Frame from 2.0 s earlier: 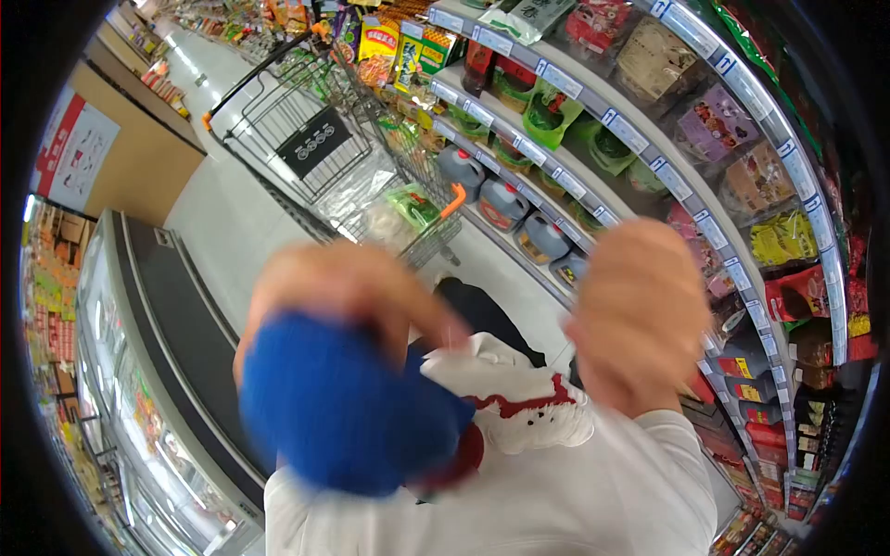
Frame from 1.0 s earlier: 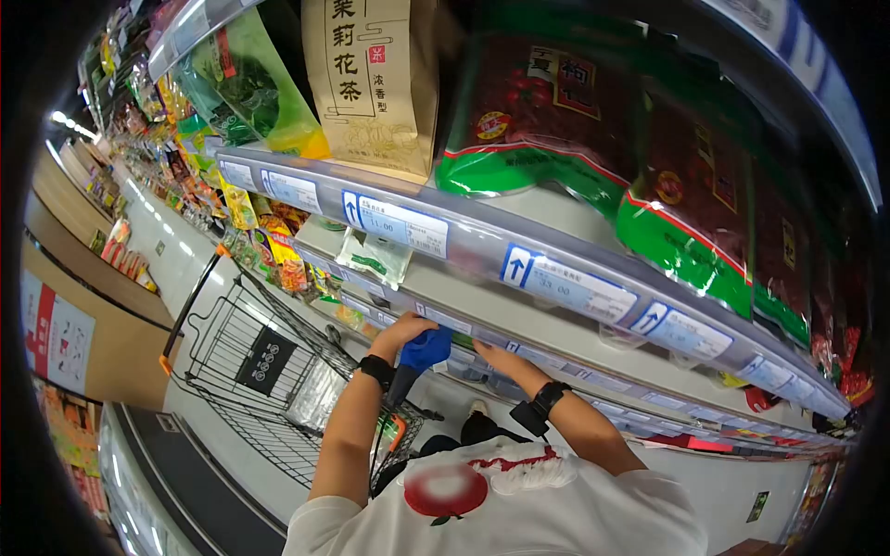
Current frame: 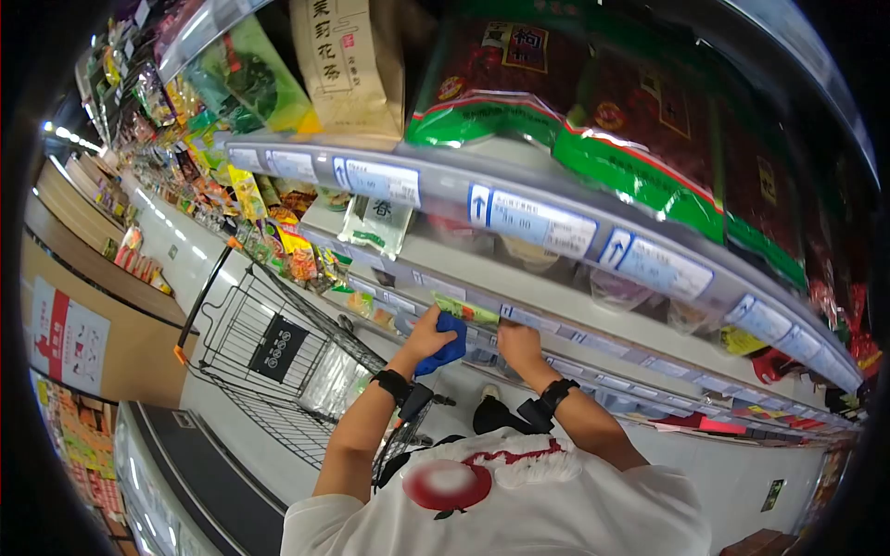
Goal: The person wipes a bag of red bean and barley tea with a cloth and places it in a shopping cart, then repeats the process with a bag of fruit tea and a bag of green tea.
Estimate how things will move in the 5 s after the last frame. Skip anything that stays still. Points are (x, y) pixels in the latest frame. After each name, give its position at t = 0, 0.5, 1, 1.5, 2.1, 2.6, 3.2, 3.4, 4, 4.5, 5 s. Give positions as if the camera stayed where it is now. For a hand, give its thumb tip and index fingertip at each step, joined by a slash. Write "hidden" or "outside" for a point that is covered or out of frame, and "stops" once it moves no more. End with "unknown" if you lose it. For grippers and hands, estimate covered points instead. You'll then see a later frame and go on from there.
blue cloth: (445, 343) (428, 474) (458, 532) (576, 541) (571, 536) (560, 527) (597, 517) (599, 509) (616, 505) (618, 501) (601, 494)
bright green tea bag: (467, 311) (446, 441) (523, 502) (614, 509) (611, 520) (598, 539) (636, 508) (629, 516) (651, 500) (662, 478) (628, 512)
left hand: (454, 335)/(448, 308) (435, 460)/(436, 429) (454, 521)/(410, 498) (583, 543)/(569, 540) (571, 537)/(560, 534) (561, 529)/(548, 526) (592, 522)/(589, 518) (594, 514)/(590, 508) (610, 512)/(611, 502) (618, 502)/(612, 492) (600, 497)/(591, 487)
right hand: (504, 328)/(507, 324) (475, 452)/(480, 443) (518, 518)/(496, 493) (607, 506)/(571, 496) (596, 520)/(574, 507) (587, 535)/(565, 527) (622, 510)/(606, 491) (613, 522)/(598, 498) (633, 506)/(621, 479) (649, 482)/(644, 446) (613, 517)/(600, 480)

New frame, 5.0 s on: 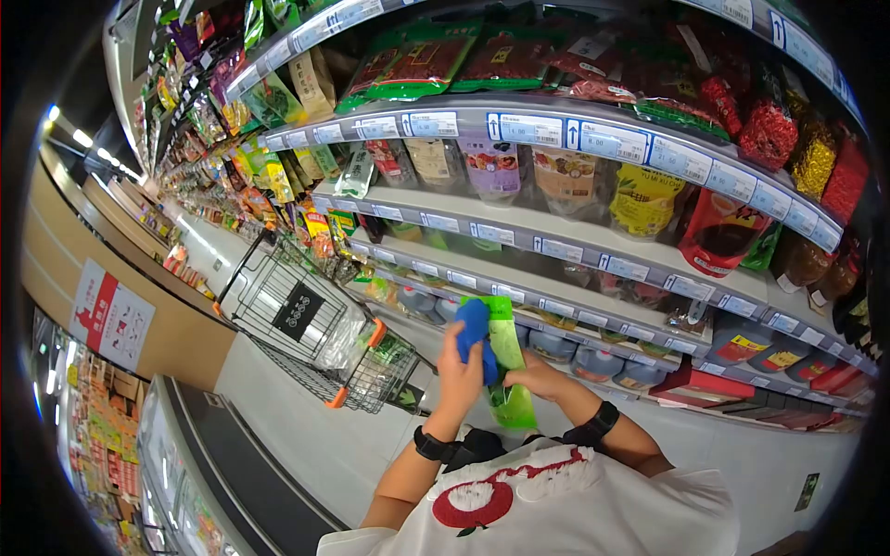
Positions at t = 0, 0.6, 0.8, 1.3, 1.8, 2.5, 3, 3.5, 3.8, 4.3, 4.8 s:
blue cloth: (476, 338) (479, 332) (496, 341) (501, 368) (473, 383) (475, 377) (507, 373) (498, 391) (448, 382) (395, 366) (386, 377)
bright green tea bag: (503, 361) (509, 362) (509, 352) (531, 328) (530, 329) (495, 336) (511, 324) (515, 323) (470, 315) (423, 301) (398, 330)
left hand: (475, 342)/(460, 323) (490, 351)/(483, 324) (506, 364)/(510, 339) (495, 380)/(493, 358) (469, 360)/(487, 344) (492, 368)/(480, 347) (499, 381)/(487, 342) (493, 388)/(492, 365) (443, 377)/(437, 358) (391, 363)/(384, 344) (377, 369)/(376, 353)
right hand: (505, 384)/(491, 343) (503, 376)/(490, 349) (515, 366)/(502, 349) (536, 348)/(525, 322) (553, 353)/(531, 324) (506, 364)/(525, 314) (520, 353)/(513, 329) (530, 341)/(510, 336) (483, 345)/(476, 334) (434, 332)/(437, 325) (403, 358)/(418, 342)

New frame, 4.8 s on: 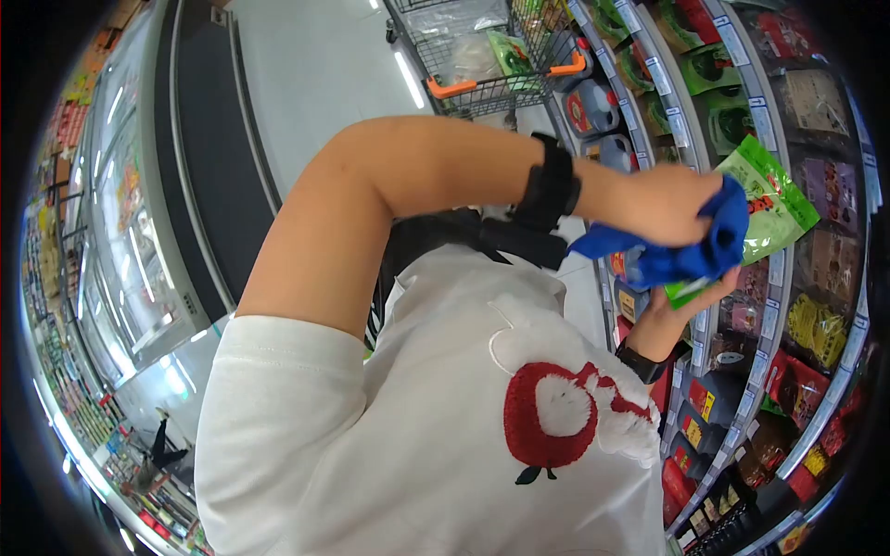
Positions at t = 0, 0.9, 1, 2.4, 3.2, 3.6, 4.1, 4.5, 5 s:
blue cloth: (695, 239) (751, 202) (760, 185) (627, 190) (597, 220) (617, 211) (638, 221) (655, 194) (666, 195)
bright green tea bag: (744, 218) (725, 219) (716, 224) (603, 257) (614, 255) (635, 242) (692, 227) (704, 201) (692, 205)
left hand: (705, 228)/(705, 197) (749, 198)/(772, 160) (767, 178)/(779, 141) (652, 181)/(660, 160) (620, 210)/(637, 195) (643, 201)/(655, 181) (657, 207)/(686, 194) (666, 180)/(691, 159) (673, 195)/(697, 177)
right hand: (741, 268)/(726, 232) (716, 276)/(712, 213) (704, 274)/(700, 207) (629, 252)/(597, 226) (627, 259)/(605, 224) (640, 249)/(621, 213) (686, 256)/(690, 215) (689, 237)/(703, 195) (684, 235)/(695, 202)

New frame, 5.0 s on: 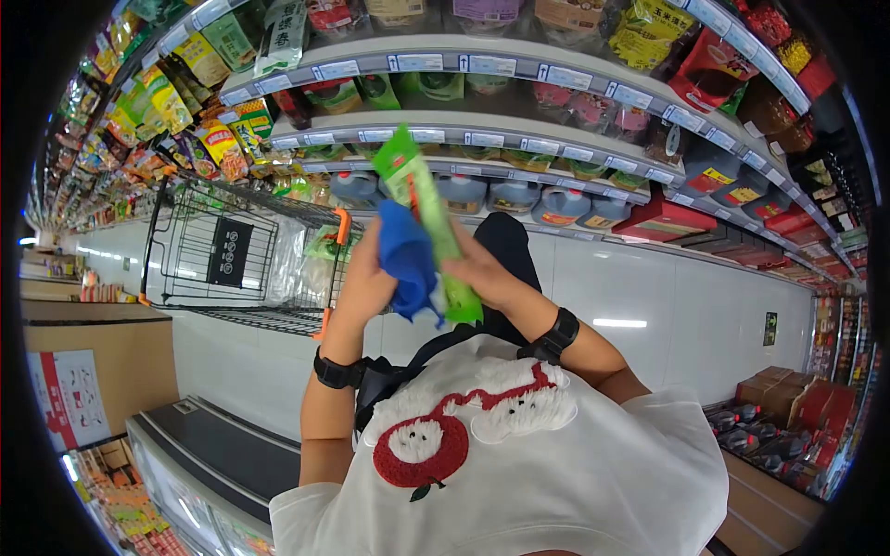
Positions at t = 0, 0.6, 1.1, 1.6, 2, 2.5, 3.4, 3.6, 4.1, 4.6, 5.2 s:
blue cloth: (406, 259) (445, 186) (413, 221) (377, 274) (301, 329) (260, 354) (372, 311) (347, 307) (350, 301) (357, 274) (384, 208)
bright green tea bag: (428, 225) (463, 143) (421, 176) (344, 236) (318, 313) (319, 354) (298, 261) (298, 278) (328, 229) (330, 195) (325, 166)
left hand: (406, 253)/(403, 214) (432, 178)/(423, 157) (380, 196)/(376, 186) (350, 274)/(344, 255) (290, 336)/(274, 333) (245, 351)/(233, 346) (371, 325)/(350, 324) (336, 313)/(315, 309) (330, 253)/(329, 245) (329, 250)/(322, 235) (372, 204)/(343, 188)
right hand: (442, 255)/(438, 208) (481, 170)/(459, 147) (457, 194)/(419, 174) (384, 247)/(352, 225) (343, 309)/(322, 306) (337, 358)/(308, 333) (329, 252)/(313, 275) (339, 298)/(312, 284) (362, 205)/(318, 221) (369, 183)/(355, 166) (398, 179)/(355, 176)

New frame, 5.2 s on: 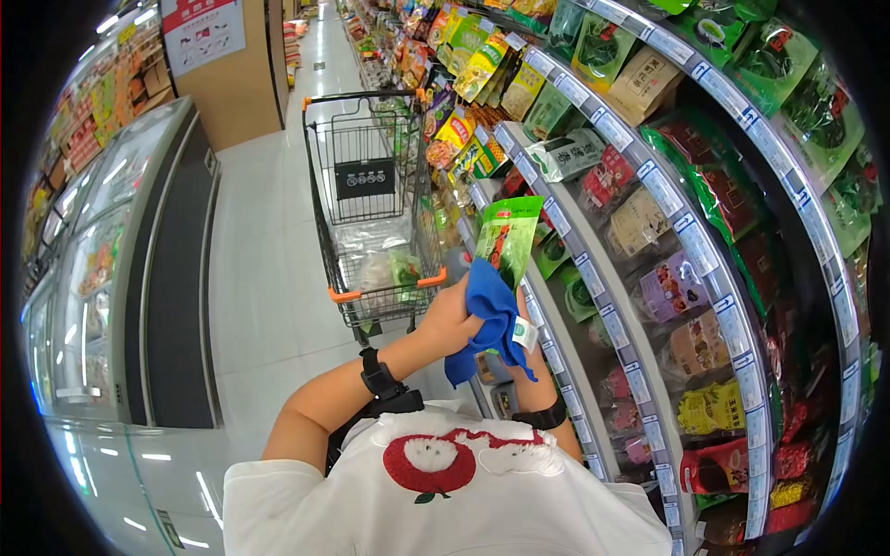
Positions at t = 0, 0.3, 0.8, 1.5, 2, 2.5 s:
blue cloth: (489, 320) (511, 338) (475, 307) (450, 309) (479, 344) (415, 268)
bright green tea bag: (503, 264) (526, 273) (503, 289) (470, 286) (474, 286) (421, 318)
left hand: (490, 310)/(490, 283) (496, 332)/(495, 305) (472, 304)/(471, 284) (451, 295)/(455, 285) (467, 340)/(470, 315) (409, 264)/(400, 237)
right hand: (519, 322)/(501, 287) (547, 306)/(518, 286) (523, 325)/(501, 290) (477, 328)/(476, 297) (495, 305)/(466, 297) (441, 324)/(426, 306)

